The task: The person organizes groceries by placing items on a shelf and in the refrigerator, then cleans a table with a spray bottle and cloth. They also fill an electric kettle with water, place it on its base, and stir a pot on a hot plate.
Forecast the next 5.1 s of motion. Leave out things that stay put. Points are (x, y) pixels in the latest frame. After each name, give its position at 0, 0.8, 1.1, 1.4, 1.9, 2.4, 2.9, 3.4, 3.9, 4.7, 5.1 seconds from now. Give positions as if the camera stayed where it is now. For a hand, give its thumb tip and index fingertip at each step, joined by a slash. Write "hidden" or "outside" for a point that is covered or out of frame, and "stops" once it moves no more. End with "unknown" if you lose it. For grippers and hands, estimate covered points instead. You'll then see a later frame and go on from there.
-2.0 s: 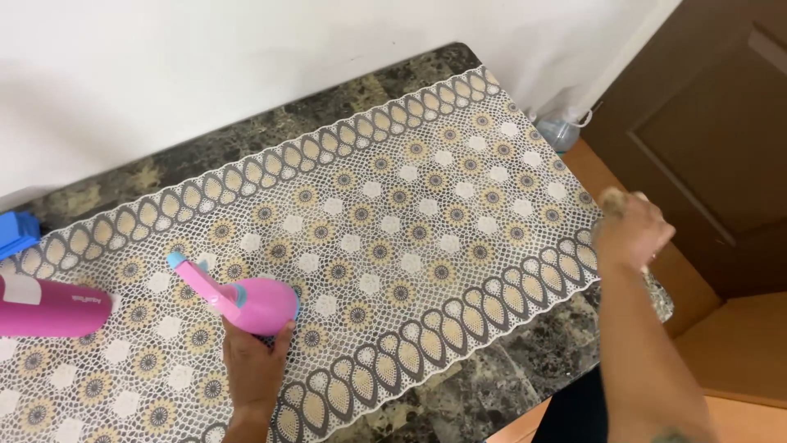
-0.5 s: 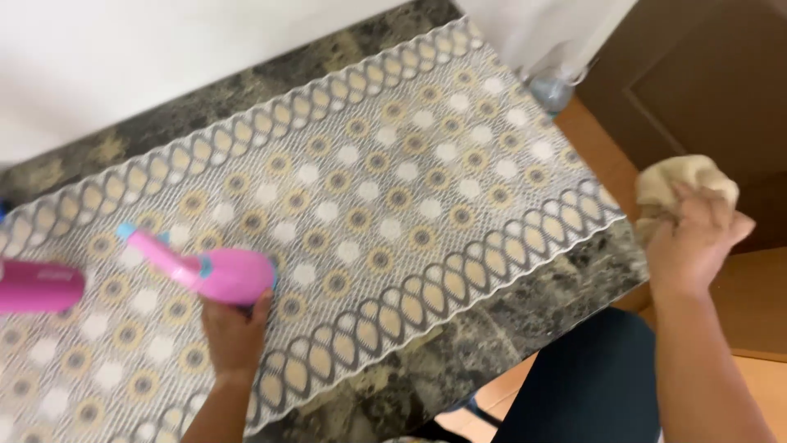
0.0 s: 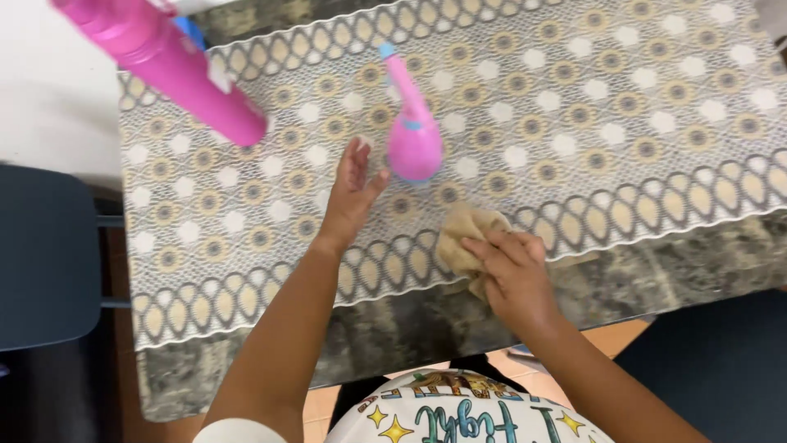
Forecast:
beige cleaning cloth: (469, 241) (515, 245) (586, 217) (410, 331) (530, 261) (750, 231) (606, 137) (490, 241) (381, 229) (227, 213) (268, 54)
tall pink water bottle: (172, 64) (172, 64) (172, 64) (172, 64) (172, 64) (172, 64) (172, 64) (172, 64) (172, 64) (153, 57) (15, 81)
left hand: (387, 174)/(355, 140) (307, 251)/(303, 218) (352, 257)/(352, 221) (402, 261)/(407, 225) (433, 259)/(438, 224) (446, 248)/(447, 212) (452, 242)/(455, 199) (454, 240)/(452, 196) (396, 234)/(389, 211) (173, 89)/(114, 44) (63, 104)/outside
right hand: (488, 276)/(468, 243) (523, 291)/(527, 281) (551, 271)/(554, 251) (421, 377)/(413, 352) (541, 309)/(550, 296) (700, 226)/(742, 227) (567, 179)/(551, 151) (487, 277)/(475, 272) unknown

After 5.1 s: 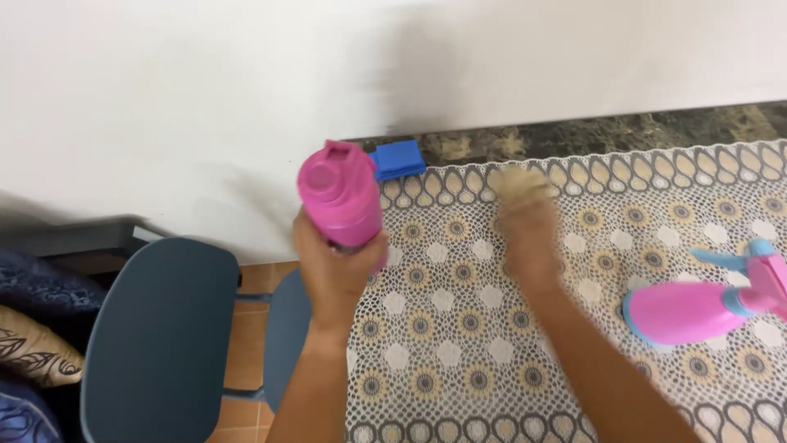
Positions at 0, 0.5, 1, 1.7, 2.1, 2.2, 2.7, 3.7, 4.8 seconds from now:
pink spray bottle: (695, 308) (695, 308) (695, 308) (695, 308) (695, 308) (695, 308) (695, 308) (756, 329) (709, 349)
beige cleaning cloth: (520, 188) (544, 176) (551, 182) (550, 183) (446, 153) (411, 161) (650, 155) (515, 362) outside
tall pink water bottle: (343, 203) (397, 208) (392, 237) (392, 237) (409, 230) (418, 230) (424, 102) (421, 115) (421, 115)
stack of small blue plastic pieces: (398, 160) (398, 160) (398, 160) (366, 153) (357, 165) stops
left hand: (391, 235)/(335, 196) (426, 242)/(380, 198) (388, 189)/(371, 151) (390, 170)/(338, 134) (431, 279)/(370, 198) (445, 275)/(400, 210) (454, 146)/(406, 107) (777, 384)/(722, 265) (740, 334)/(698, 280)
right hand: (514, 227)/(510, 213) (534, 210)/(535, 192) (533, 218)/(535, 193) (534, 216)/(536, 195) (479, 165)/(476, 152) (471, 161)/(468, 148) (615, 178)/(628, 162) (611, 426)/(583, 382) outside

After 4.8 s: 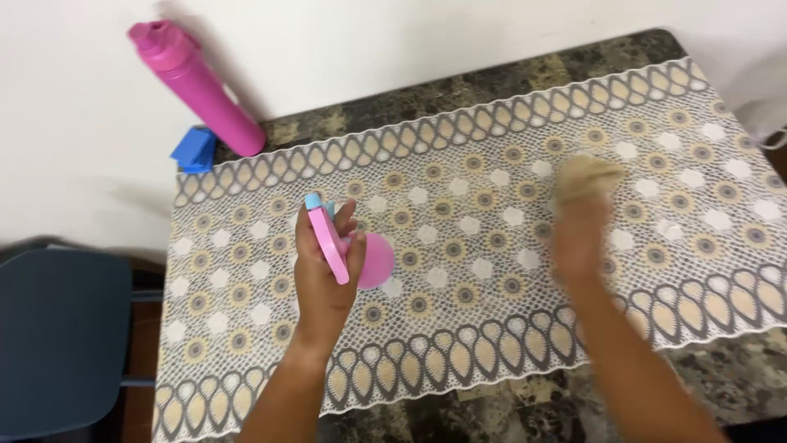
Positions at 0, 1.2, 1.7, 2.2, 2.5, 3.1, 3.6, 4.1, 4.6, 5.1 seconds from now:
pink spray bottle: (359, 256) hidden hidden (503, 256) (508, 262) outside outside outside hidden hidden
beige cleaning cloth: (585, 180) (451, 165) (720, 60) (591, 250) outside outside outside outside outside hidden
right hand: (567, 221)/(561, 204) (456, 193)/(442, 179) (692, 110)/(702, 109) (593, 275)/(595, 259) outside outside outside outside outside unknown

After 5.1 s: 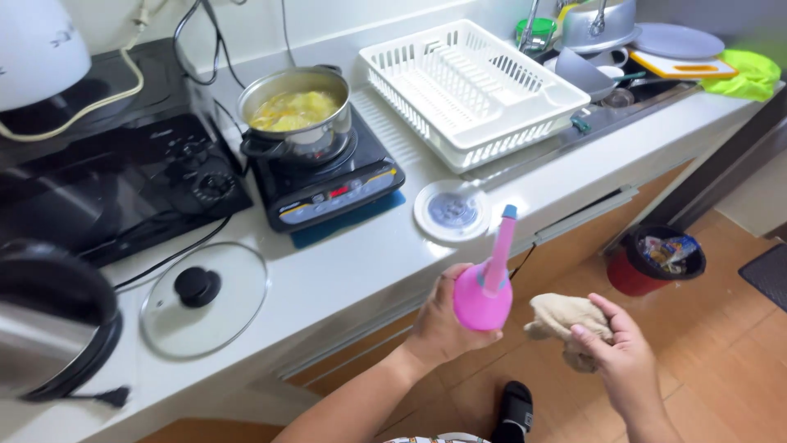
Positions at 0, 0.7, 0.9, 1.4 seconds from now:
pink spray bottle: (483, 293) (529, 176) (537, 170) (546, 149)
beige cleaning cloth: (567, 324) (563, 154) (569, 151) (576, 140)
left hand: (498, 335)/(466, 268) (545, 198)/(503, 169) (553, 198)/(506, 167) (459, 223)/(457, 220)
right hand: (577, 329)/(586, 297) (539, 208)/(544, 165) (549, 205)/(554, 160) (499, 215)/(494, 203)

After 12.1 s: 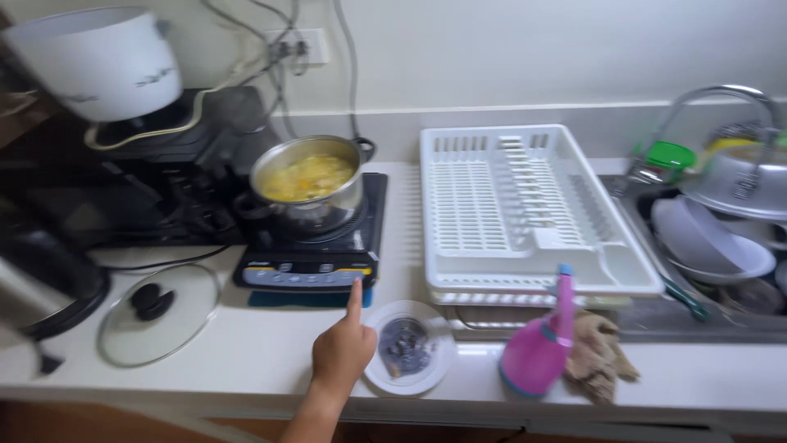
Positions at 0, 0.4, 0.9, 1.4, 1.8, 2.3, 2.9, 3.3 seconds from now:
green-handled metal spoon: hidden (748, 327) (694, 318) (688, 322) (721, 338) (721, 338) hidden hidden
wooden drawer with metal handle: hidden hidden hidden hidden hidden outside (396, 419) outside
left hand: (366, 329)/(356, 282) (460, 420)/(465, 384) (493, 438)/(508, 407) outside/(503, 408) outside/(487, 418) outside outside outside

